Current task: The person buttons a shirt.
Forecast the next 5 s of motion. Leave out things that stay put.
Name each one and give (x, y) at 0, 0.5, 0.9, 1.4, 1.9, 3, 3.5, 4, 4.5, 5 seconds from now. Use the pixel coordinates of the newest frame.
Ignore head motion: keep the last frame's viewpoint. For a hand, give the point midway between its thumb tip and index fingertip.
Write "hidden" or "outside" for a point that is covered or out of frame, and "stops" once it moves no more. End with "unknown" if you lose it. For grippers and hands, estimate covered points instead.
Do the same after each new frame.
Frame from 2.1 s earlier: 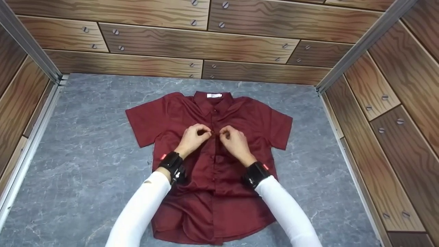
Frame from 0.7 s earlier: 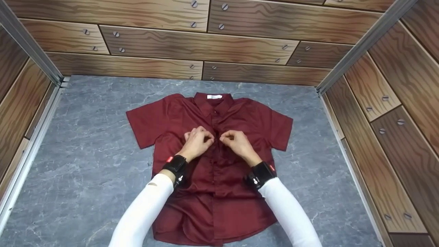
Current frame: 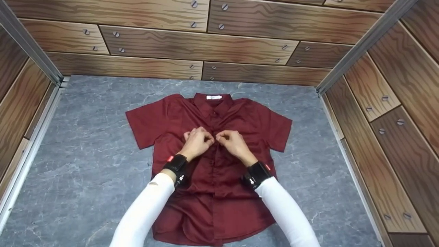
left hand: (221, 145) (219, 145) (219, 144) (219, 142) (220, 142) (219, 141) (219, 141) (217, 142) (215, 145) (212, 140)
right hand: (223, 141) (222, 141) (221, 141) (224, 141) (225, 142) (223, 142) (222, 144) (226, 134) (222, 132) (228, 128)

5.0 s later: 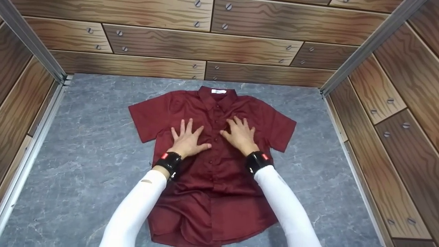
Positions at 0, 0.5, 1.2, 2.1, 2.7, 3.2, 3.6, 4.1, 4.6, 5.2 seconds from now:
maroon short-sleeved button-up shirt: (214, 162) (214, 160) (216, 157) (216, 154) stops
left hand: (214, 140) (213, 140) (211, 143) (204, 143) (212, 142) (220, 151) (221, 152) (221, 150) (221, 148) (221, 145)
right hand: (231, 129) (232, 128) (238, 142) unknown

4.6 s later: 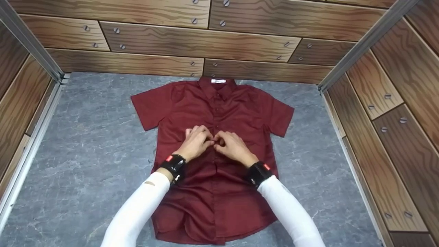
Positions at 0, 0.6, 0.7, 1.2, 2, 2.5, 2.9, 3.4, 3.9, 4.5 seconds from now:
right hand: (222, 146) (222, 142) (222, 142) (226, 147) (228, 142) stops

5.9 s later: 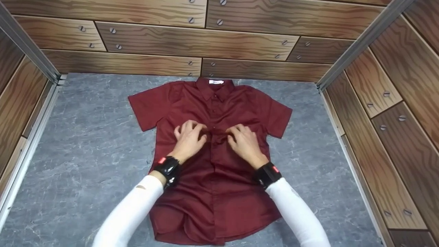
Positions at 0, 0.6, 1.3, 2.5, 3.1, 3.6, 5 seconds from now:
right hand: (233, 137) (238, 137) (228, 145) (225, 145) (227, 154) (228, 152) (228, 145)

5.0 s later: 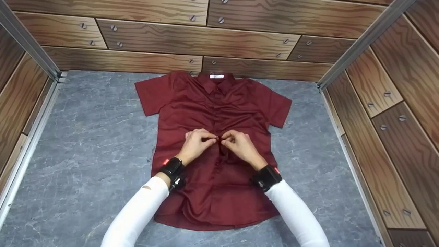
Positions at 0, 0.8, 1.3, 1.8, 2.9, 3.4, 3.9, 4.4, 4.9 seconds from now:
left hand: (224, 143) (225, 147) (223, 147) (224, 145) (222, 145) (207, 143) (180, 131) (169, 132) (164, 134)
right hand: (229, 143) (227, 142) (226, 142) (226, 143) (226, 146) (235, 138) (262, 128) (275, 135) (273, 147)

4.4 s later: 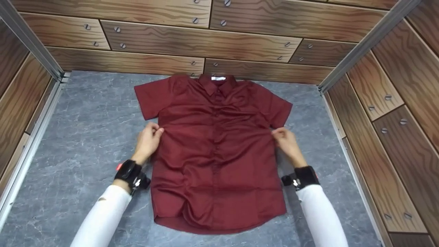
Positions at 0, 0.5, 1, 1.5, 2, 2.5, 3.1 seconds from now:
left hand: (170, 133) (166, 135) (164, 135) (169, 149) (170, 160) (194, 150) (193, 132)
right hand: (276, 137) (274, 149) (281, 144) (280, 152) (275, 163) (249, 136) (250, 124)

